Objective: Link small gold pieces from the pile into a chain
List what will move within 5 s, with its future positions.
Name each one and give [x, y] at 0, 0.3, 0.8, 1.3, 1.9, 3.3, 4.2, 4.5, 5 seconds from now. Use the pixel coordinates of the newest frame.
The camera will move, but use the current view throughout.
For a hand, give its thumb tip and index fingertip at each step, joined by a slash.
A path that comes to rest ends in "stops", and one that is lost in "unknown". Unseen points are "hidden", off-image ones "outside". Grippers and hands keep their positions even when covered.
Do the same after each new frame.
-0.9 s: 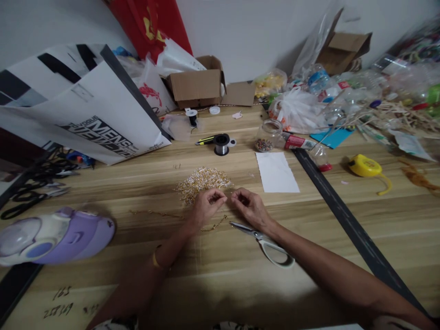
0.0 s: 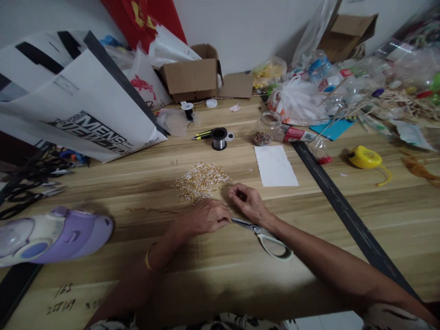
thin gold beaded chain: [172, 213] [173, 212] [173, 212] [172, 213] [205, 226] stops

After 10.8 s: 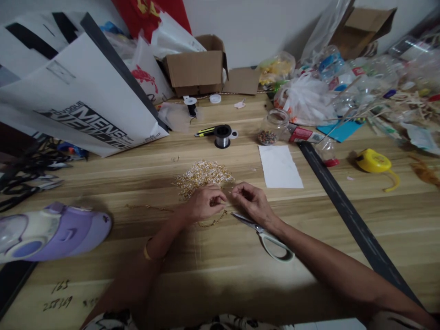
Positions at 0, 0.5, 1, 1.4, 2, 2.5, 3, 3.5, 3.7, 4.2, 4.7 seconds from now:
left hand: [224, 204]/[225, 204] [224, 213]/[225, 212] [224, 210]/[223, 213] [229, 212]/[229, 212] [229, 205]/[228, 209] [229, 205]/[229, 209] [227, 197]/[226, 200] [225, 197]/[224, 201] [224, 198]/[225, 201] [223, 196]/[224, 201] [211, 185]/[212, 189]
right hand: [233, 195]/[233, 198] [237, 188]/[239, 191] [241, 182]/[243, 185] [241, 183]/[242, 186] [240, 184]/[241, 187] [240, 185]/[241, 188] [233, 196]/[233, 199] [231, 199]/[230, 201] [230, 200]/[230, 202] stops

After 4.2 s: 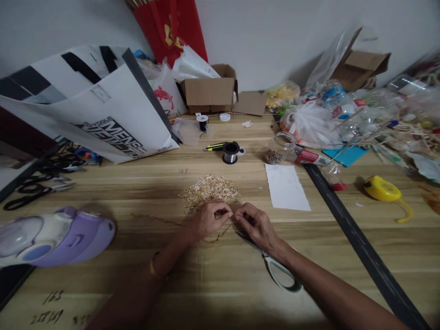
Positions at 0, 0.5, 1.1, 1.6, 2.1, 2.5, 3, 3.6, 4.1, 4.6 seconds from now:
left hand: [230, 213]/[231, 218] [219, 200]/[219, 204] [195, 191]/[198, 192] [199, 194]/[199, 198] [198, 193]/[199, 197] [199, 197]/[200, 199] stops

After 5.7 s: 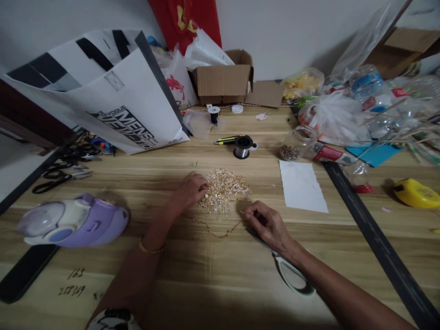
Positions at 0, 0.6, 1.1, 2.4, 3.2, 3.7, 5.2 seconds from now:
left hand: [206, 190]/[208, 192] [205, 188]/[206, 191] [204, 191]/[204, 192] [204, 189]/[204, 192] [205, 190]/[204, 194] [215, 187]/[215, 188] [244, 210]/[241, 206]

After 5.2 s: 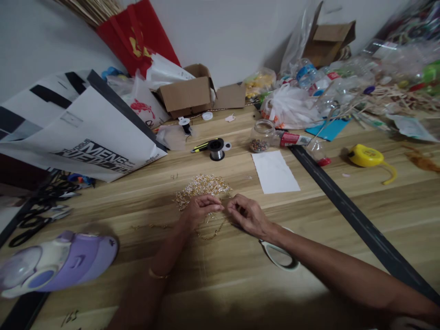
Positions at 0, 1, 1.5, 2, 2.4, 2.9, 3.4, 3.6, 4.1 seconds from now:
left hand: [222, 208]/[220, 205] [223, 210]/[223, 207] [223, 208]/[223, 210] stops

